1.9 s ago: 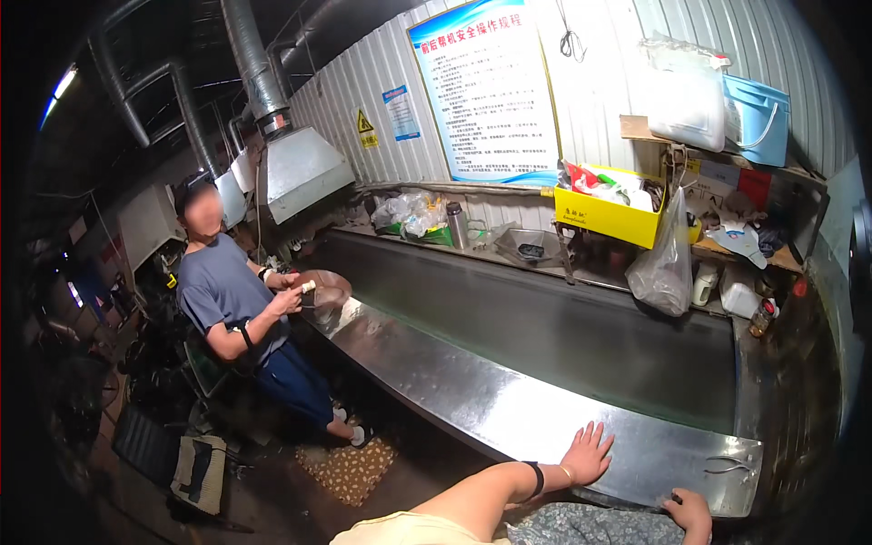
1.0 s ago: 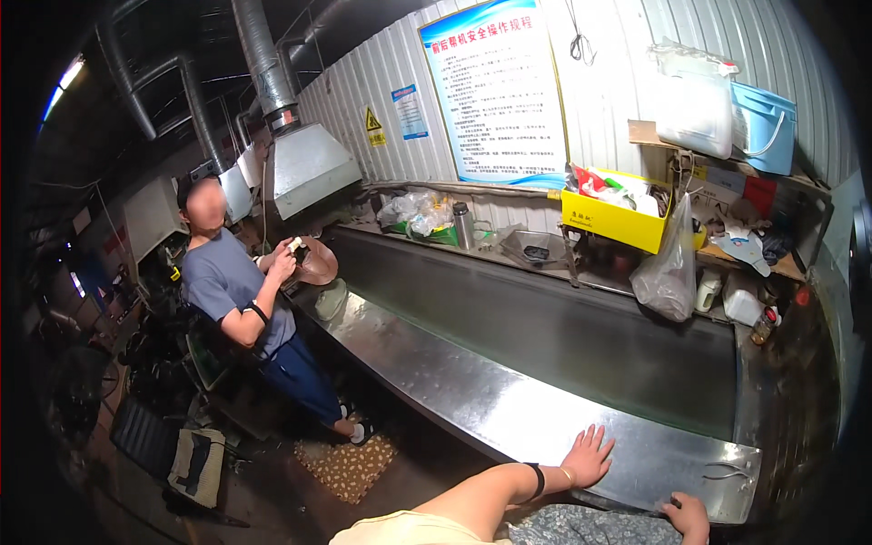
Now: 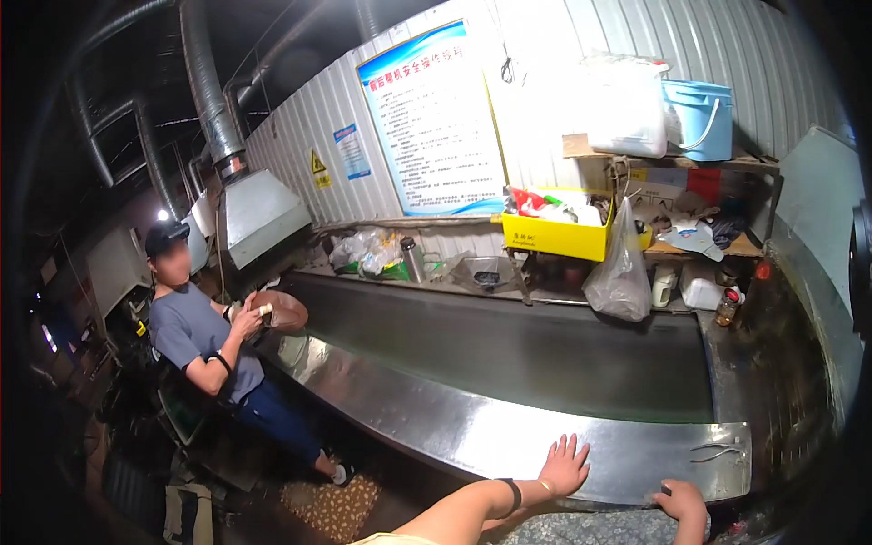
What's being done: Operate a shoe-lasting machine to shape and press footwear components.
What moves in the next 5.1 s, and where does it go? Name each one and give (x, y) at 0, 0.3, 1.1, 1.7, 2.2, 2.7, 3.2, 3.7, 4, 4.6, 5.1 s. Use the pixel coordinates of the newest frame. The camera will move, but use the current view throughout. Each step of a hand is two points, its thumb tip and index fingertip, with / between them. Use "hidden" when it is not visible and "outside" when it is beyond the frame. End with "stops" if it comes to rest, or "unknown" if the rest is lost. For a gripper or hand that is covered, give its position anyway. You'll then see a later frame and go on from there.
right hand: (655, 499)/(665, 485) (656, 498)/(667, 484) (659, 495)/(671, 479) (659, 495)/(670, 479) (658, 494)/(670, 480) (657, 494)/(668, 480) (658, 493)/(669, 479) (657, 494)/(669, 481) (656, 497)/(667, 483) (658, 503)/(665, 494) (704, 351)/(704, 348)

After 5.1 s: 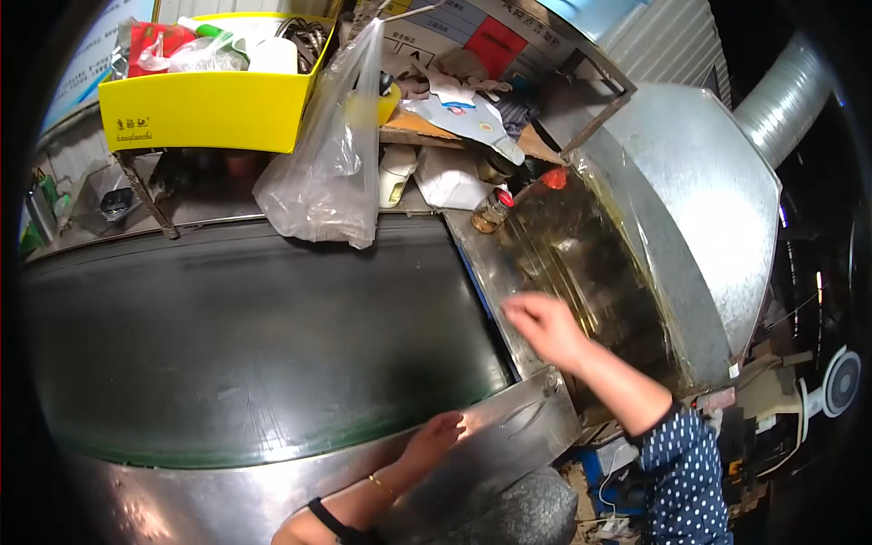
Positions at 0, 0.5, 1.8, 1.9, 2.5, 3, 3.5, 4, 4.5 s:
brown squishy baby doll toy: (411, 84) hidden (540, 458) (545, 479) (524, 526) (514, 535) outside (438, 498) (427, 501)
left hand: (458, 428)/(457, 415) (463, 437)/(471, 432) (458, 435)/(456, 426) (455, 435)/(453, 425) (521, 535)/(522, 536) (496, 530)/(492, 528) outside (405, 515)/(409, 529) (368, 523)/(376, 530)
right hand: (510, 315)/(505, 307) (425, 94)/(419, 84) (569, 425)/(539, 417) (568, 467)/(543, 455) (523, 542)/(526, 525) (537, 531)/(527, 529) outside/(488, 542) (473, 461)/(465, 466) (476, 457)/(467, 460)

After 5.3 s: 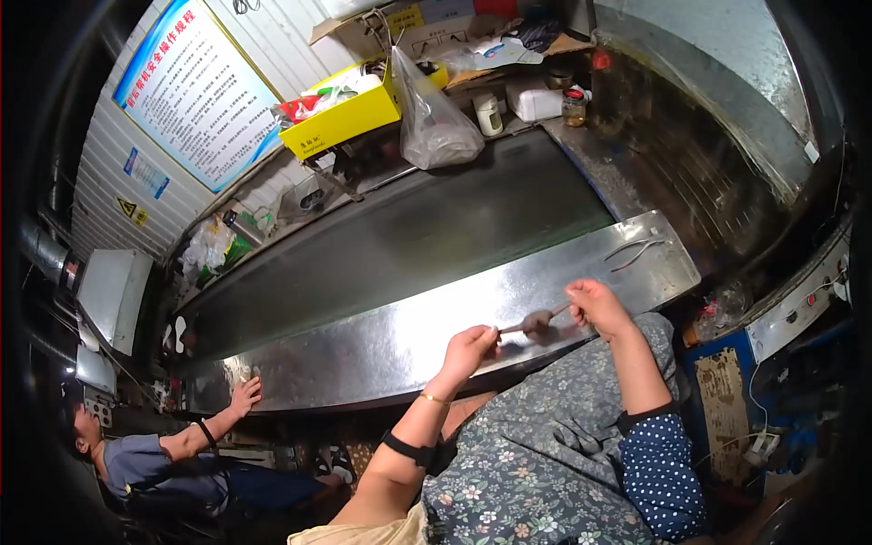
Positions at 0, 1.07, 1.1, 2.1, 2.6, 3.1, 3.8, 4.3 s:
left hand: (495, 327)/(500, 341) (487, 326)/(494, 337) (488, 327)/(494, 337) (494, 333)/(497, 328) (520, 337)/(523, 344) (533, 340)/(531, 347) (530, 336)/(535, 341) (554, 339)/(556, 332)
right hand: (569, 288)/(568, 292) (566, 293)/(563, 293) (565, 295)/(562, 295) (563, 304)/(562, 293) (553, 329)/(552, 329) (547, 335)/(551, 333) (546, 322)/(551, 332) (544, 325)/(544, 318)

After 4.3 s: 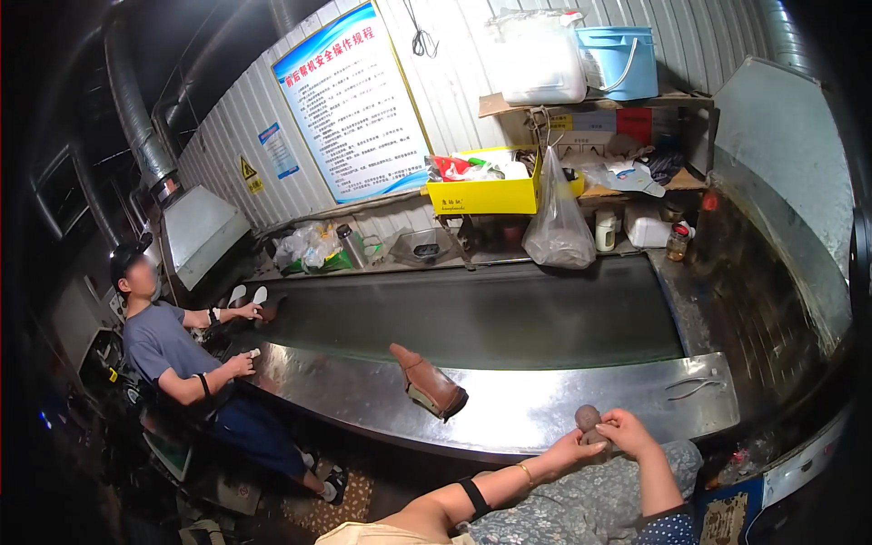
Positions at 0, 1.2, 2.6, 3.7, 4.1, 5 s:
brown squishy baby doll toy: (590, 424) (588, 436) (593, 456) (590, 446) (598, 456) (581, 445)
left hand: (602, 442)/(605, 438) (588, 441)/(585, 448) (590, 469)/(600, 431) (583, 433)/(590, 428) (572, 486)/(608, 433) (579, 456)/(590, 444)
right hand: (597, 429)/(598, 424) (601, 438)/(601, 447) (604, 445)/(609, 443) (595, 462)/(599, 451) (588, 466)/(600, 438) (582, 457)/(593, 444)

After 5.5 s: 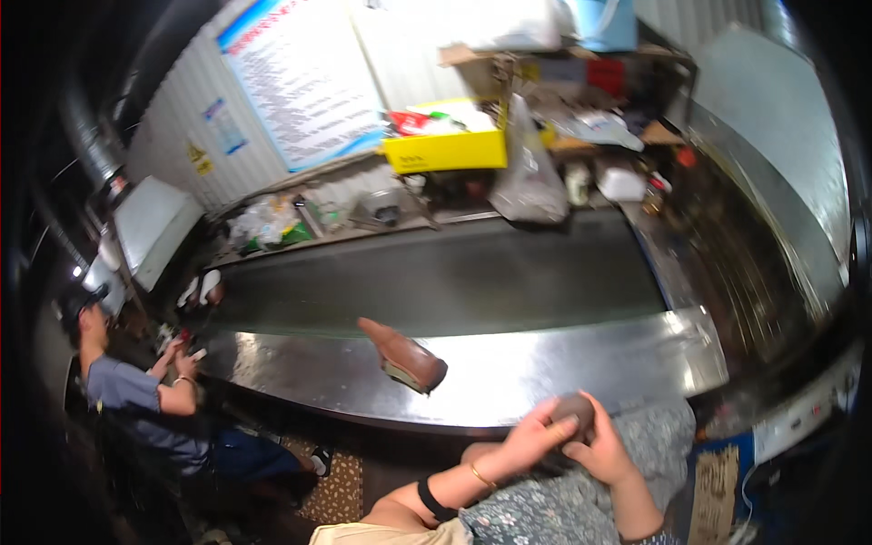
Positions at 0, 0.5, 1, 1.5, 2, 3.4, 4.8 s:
brown squishy baby doll toy: (574, 417) (575, 439) (588, 435) (591, 433) (575, 433) (577, 463) hidden
left hand: (573, 423)/(582, 408) (586, 450)/(595, 421) (589, 441)/(603, 411) (590, 429)/(604, 408) (566, 398)/(587, 395) (584, 469)/(580, 456) (519, 351)/(512, 325)
right hand: (563, 445)/(578, 399) (556, 460)/(558, 437) (574, 455)/(568, 434) (591, 437)/(573, 438) (596, 429)/(562, 432) (579, 472)/(592, 459) (637, 409)/(640, 410)

